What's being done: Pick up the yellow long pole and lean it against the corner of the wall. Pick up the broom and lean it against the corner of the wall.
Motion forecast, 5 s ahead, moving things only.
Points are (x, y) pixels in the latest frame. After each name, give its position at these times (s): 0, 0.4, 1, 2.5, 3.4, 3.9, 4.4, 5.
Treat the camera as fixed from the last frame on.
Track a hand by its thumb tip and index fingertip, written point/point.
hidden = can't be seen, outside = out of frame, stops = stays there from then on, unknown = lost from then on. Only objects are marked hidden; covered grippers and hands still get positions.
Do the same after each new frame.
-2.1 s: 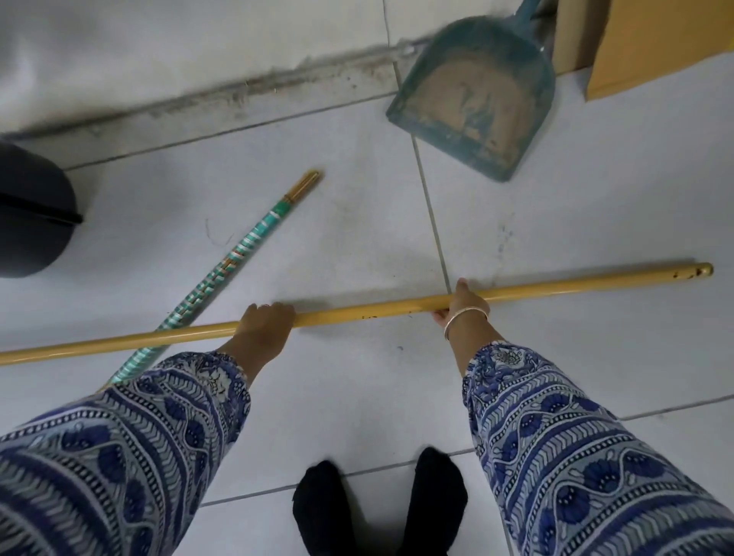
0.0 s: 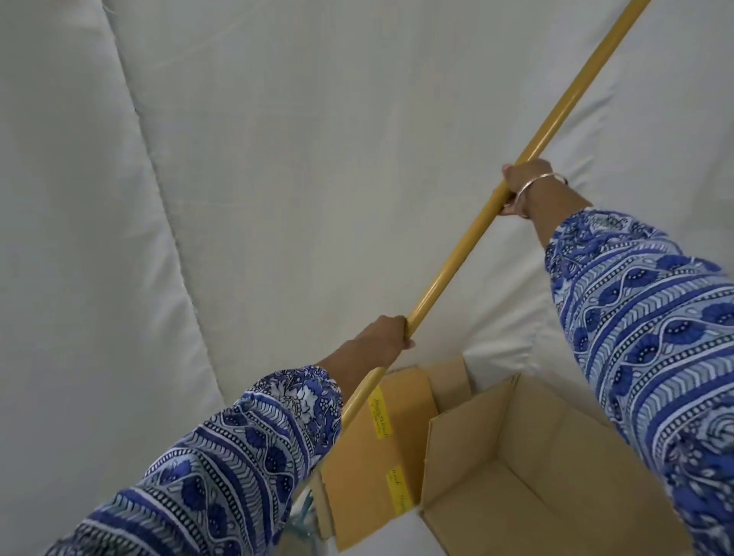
long yellow mop pole: (430, 298) (507, 249) (529, 197) (495, 231) (478, 242) (478, 235) (478, 229) hidden
left hand: (412, 338)/(404, 338) (496, 282)/(486, 285) (522, 228)/(515, 232) (486, 264)/(483, 265) (466, 287)/(460, 289) (464, 273)/(466, 278) (464, 265)/(465, 272) (304, 366)/(297, 378)

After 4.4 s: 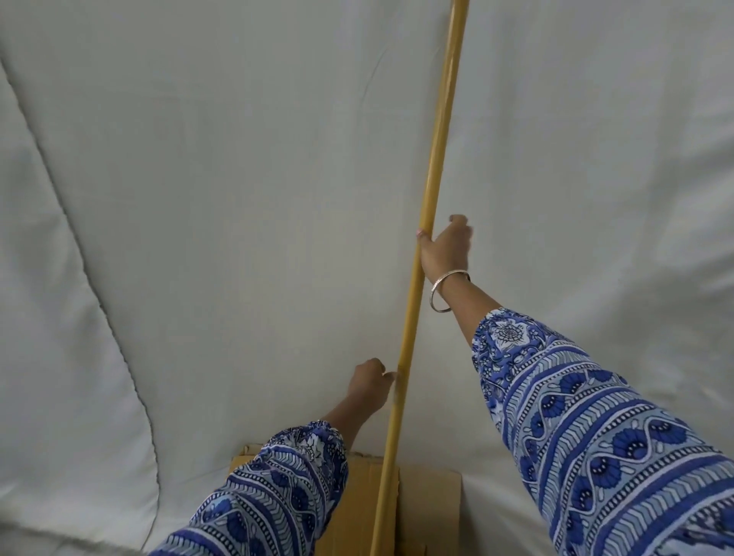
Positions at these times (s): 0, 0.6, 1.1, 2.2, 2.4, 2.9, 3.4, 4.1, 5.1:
long yellow mop pole: (411, 321) hidden hidden hidden hidden hidden hidden (402, 375) (402, 375)
left hand: (392, 371)/(387, 384) outside outside outside outside outside outside outside outside
right hand: (422, 231)/(449, 219) (34, 294)/(49, 260) outside outside outside outside outside outside outside

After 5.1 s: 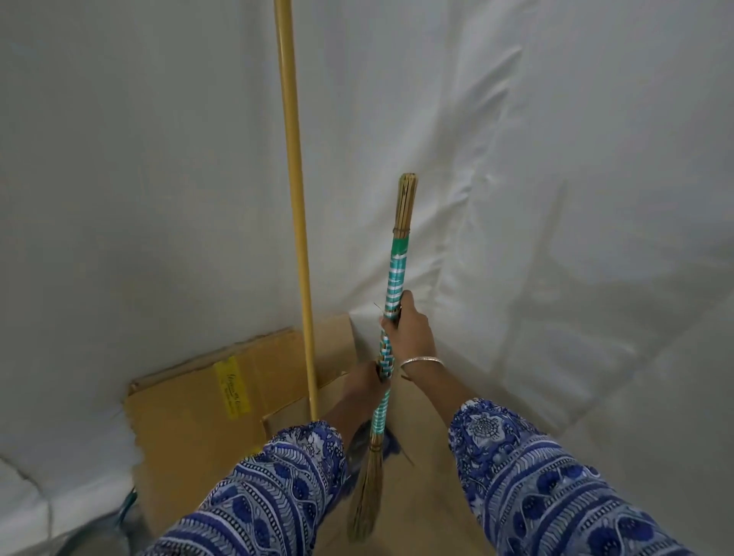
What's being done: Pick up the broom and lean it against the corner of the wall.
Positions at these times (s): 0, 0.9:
right hand: (382, 315)/(392, 306) (383, 332)/(385, 326)

